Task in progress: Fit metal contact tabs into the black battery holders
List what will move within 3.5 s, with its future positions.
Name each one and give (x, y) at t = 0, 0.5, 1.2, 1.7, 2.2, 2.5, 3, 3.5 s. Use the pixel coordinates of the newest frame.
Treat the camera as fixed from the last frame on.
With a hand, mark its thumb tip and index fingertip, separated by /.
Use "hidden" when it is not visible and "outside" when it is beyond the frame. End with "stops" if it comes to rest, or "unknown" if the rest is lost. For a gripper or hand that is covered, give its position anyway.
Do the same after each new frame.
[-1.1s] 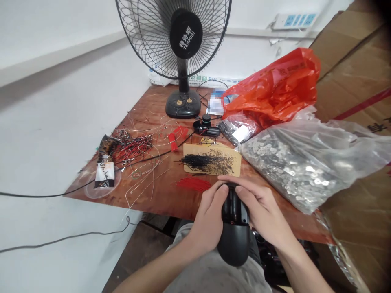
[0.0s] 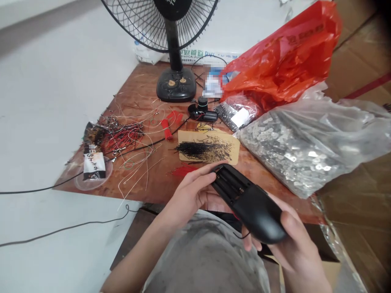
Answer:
black battery holder: (247, 203) (247, 213) (252, 215) (249, 214) (251, 216) (249, 212) (247, 211) (245, 210)
left hand: (218, 175)/(229, 162) (220, 178)/(232, 169) (228, 201)/(242, 187) (222, 201)/(231, 203) (217, 204)/(237, 195) (215, 206)/(235, 190) (216, 199)/(228, 199) (213, 203)/(217, 205)
right hand: (282, 212)/(242, 197) (277, 231)/(245, 207) (286, 224)/(254, 196) (279, 226)/(249, 203) (276, 221)/(250, 204) (272, 216)/(249, 198) (269, 214)/(251, 192) (263, 213)/(247, 191)

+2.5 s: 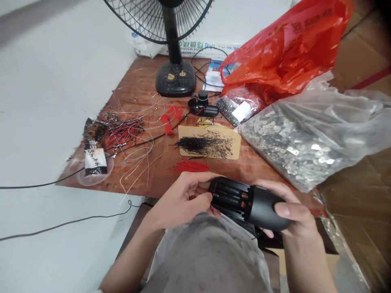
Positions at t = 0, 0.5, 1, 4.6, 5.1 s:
black battery holder: (249, 204) (248, 203) (245, 202) (137, 106) (150, 106)
left hand: (215, 199)/(235, 183) (217, 192)/(229, 192) (213, 196)/(218, 198) (134, 106)/(124, 98) (197, 112)/(192, 98)
right hand: (273, 208)/(250, 191) (270, 206)/(252, 184) (264, 205)/(248, 184) unknown

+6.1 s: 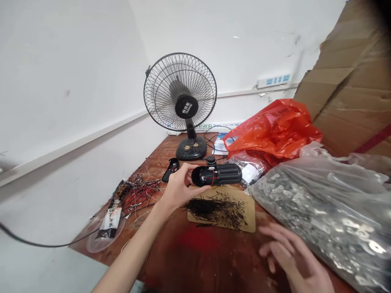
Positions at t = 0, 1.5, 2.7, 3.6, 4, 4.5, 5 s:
black battery holder: (217, 175) (234, 199) (258, 226) (256, 224) (248, 221) (232, 221) (233, 220)
left hand: (209, 187)/(198, 168) (224, 196)/(223, 191) (244, 229)/(237, 198) (250, 240)/(239, 201) (257, 246)/(239, 196) (229, 211)/(236, 195) (230, 215)/(235, 197)
right hand: (269, 243)/(267, 226) (250, 197)/(251, 195) (261, 193)/(240, 188) (255, 198)/(244, 190) (254, 205)/(247, 184) (243, 205)/(242, 182) (239, 210)/(239, 182)

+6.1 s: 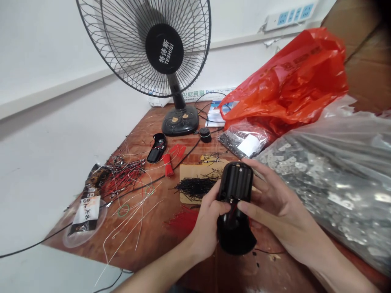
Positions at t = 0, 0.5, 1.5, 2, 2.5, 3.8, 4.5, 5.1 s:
black battery holder: (236, 208) (234, 211) (233, 200) (233, 196) (235, 204) (235, 213) (233, 210) (228, 172)
left hand: (231, 207)/(237, 179) (231, 203)/(235, 180) (239, 209)/(236, 177) (235, 210)/(230, 176) (235, 213)/(233, 178) (234, 205)/(232, 177) (238, 203)/(234, 177) (216, 163)/(220, 159)

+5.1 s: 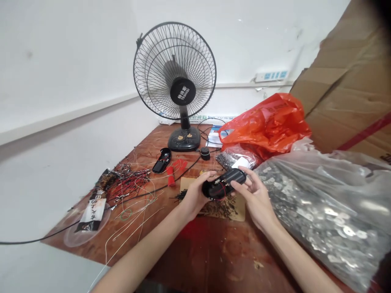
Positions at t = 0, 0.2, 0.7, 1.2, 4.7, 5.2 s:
black battery holder: (223, 184) (221, 183) (227, 184) (226, 185) (151, 159) (151, 159)
left hand: (215, 175)/(218, 173) (218, 181)/(213, 171) (220, 186)/(217, 175) (216, 186)/(215, 176) outside unknown
right hand: (233, 182)/(238, 168) (225, 184)/(230, 169) (226, 187)/(237, 174) (237, 182)/(237, 174) unknown

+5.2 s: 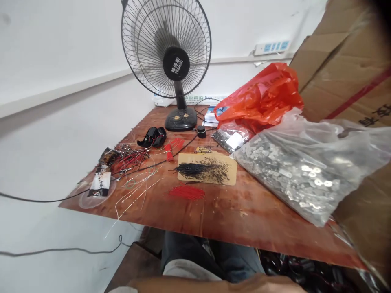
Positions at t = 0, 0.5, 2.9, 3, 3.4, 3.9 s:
black battery holder: hidden (265, 246) (225, 196) (223, 197) (212, 162) (205, 157)
black battery holder: hidden outside (248, 192) stops

